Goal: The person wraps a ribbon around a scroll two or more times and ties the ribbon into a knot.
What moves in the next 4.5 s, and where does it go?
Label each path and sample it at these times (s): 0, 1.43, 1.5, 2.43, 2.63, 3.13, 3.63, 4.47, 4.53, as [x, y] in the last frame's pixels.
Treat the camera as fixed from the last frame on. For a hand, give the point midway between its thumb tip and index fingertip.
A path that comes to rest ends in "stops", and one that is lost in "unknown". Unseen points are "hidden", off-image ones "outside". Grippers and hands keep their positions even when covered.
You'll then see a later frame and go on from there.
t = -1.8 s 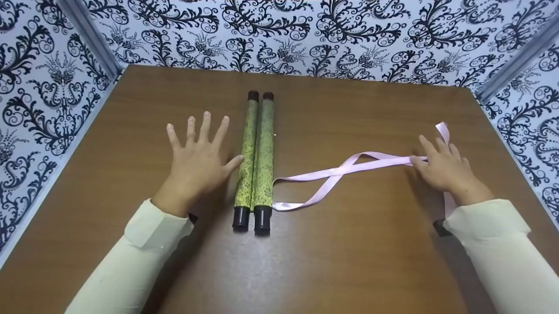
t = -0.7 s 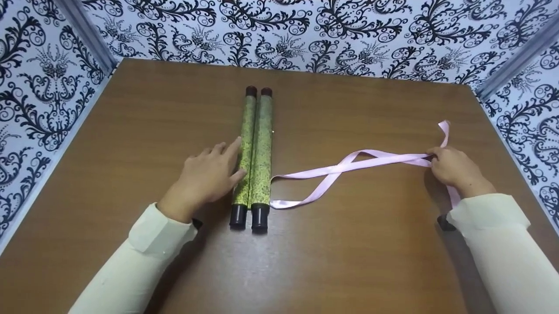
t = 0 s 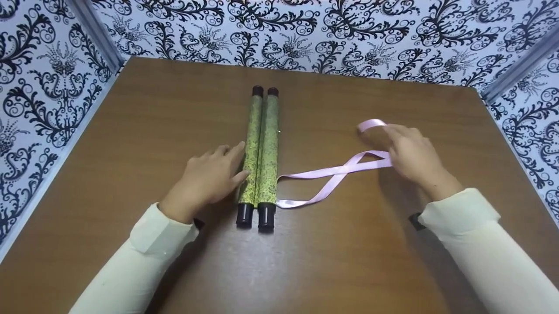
pink satin ribbon: [346, 169] [323, 173] [323, 173] [348, 172] [353, 172] [360, 175] [355, 173] [345, 170] [345, 170]
left hand: [248, 159] [267, 167] [267, 167] [277, 177] [278, 183] [281, 185] [282, 185] [277, 178] [276, 176]
right hand: [389, 136] [324, 168] [331, 164] [411, 169] [428, 171] [473, 183] unknown

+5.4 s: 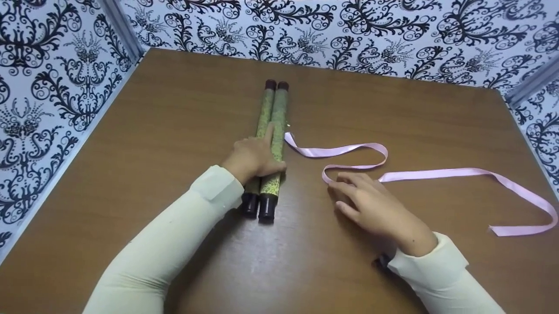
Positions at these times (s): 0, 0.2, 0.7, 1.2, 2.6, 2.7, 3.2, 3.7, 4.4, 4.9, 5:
green patterned double-rod scroll: [271, 147] [272, 147] [271, 146] [273, 148] [334, 170] [334, 176] stops
pink satin ribbon: [356, 167] [356, 167] [356, 167] [356, 167] [356, 167] [356, 167] [356, 167] [356, 167] [356, 167] [381, 183] [381, 184]
left hand: [281, 147] [280, 147] [277, 142] [277, 142] [335, 179] [336, 183] [340, 182] [332, 182] [311, 163] [289, 167] [290, 165]
right hand: [333, 193] [333, 192] [334, 193] [339, 191] [356, 167] [354, 169] [351, 171] [341, 180] [331, 194] [316, 213] [315, 213]

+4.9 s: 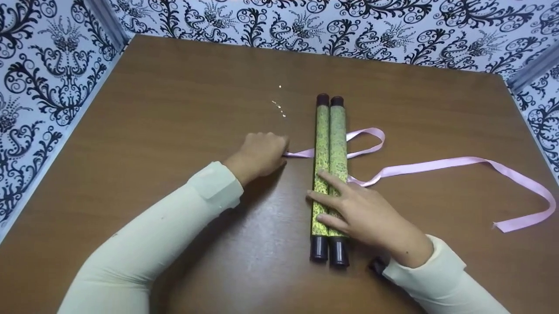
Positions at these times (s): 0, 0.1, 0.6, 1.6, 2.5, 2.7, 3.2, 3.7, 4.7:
pink satin ribbon: [380, 174] [380, 174] [379, 176] [361, 181] [310, 157] [310, 158] [310, 160] [308, 168] [309, 163]
left hand: [286, 159] [286, 158] [266, 148] [184, 175] [121, 161] [115, 160] [89, 155] [84, 147] [306, 185]

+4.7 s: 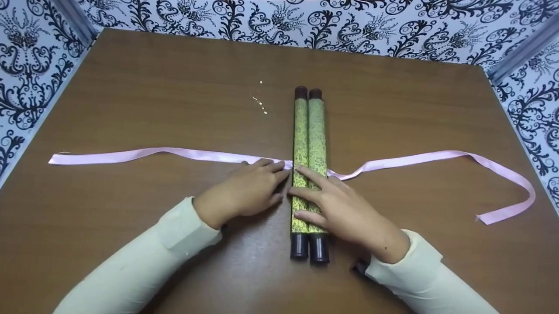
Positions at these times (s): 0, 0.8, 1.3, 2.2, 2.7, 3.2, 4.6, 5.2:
pink satin ribbon: [287, 164] [285, 163] [285, 165] [284, 165] [285, 166] [285, 166] [339, 158] [319, 188]
left hand: [289, 185] [277, 180] [260, 181] [221, 159] [225, 167] [225, 169] [278, 169] [321, 195]
right hand: [293, 204] [291, 201] [291, 201] [298, 190] [350, 155] [367, 168] [380, 139] [335, 128]

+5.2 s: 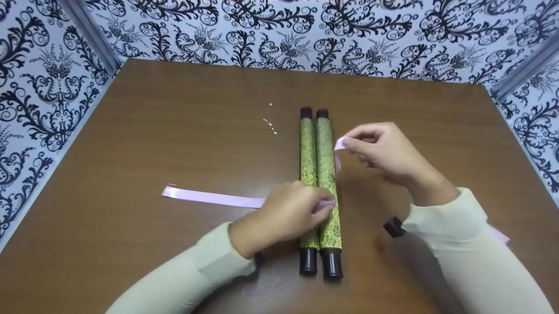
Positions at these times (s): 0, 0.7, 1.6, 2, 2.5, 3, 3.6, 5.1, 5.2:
pink satin ribbon: [328, 204] [316, 190] [309, 175] [311, 174] [316, 173] [317, 181] [322, 184] [317, 174] [317, 175]
left hand: [330, 211] [337, 222] [338, 226] [330, 218] [305, 182] [306, 188] [308, 191] [221, 158] [218, 158]
right hand: [342, 146] [293, 162] [337, 186] [340, 193] [333, 209] [337, 203] [347, 193] [388, 168] [392, 168]

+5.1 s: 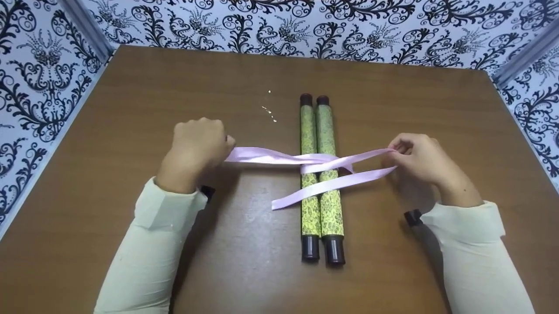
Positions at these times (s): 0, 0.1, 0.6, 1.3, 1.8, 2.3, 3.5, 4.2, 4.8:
left hand: [221, 147] [218, 147] [240, 151] [270, 173] [250, 159] [263, 160] [299, 166] [305, 165] [304, 164]
right hand: [390, 156] [394, 155] [409, 152] [433, 141] [435, 143] [404, 146] [341, 172] [337, 156] [326, 159]

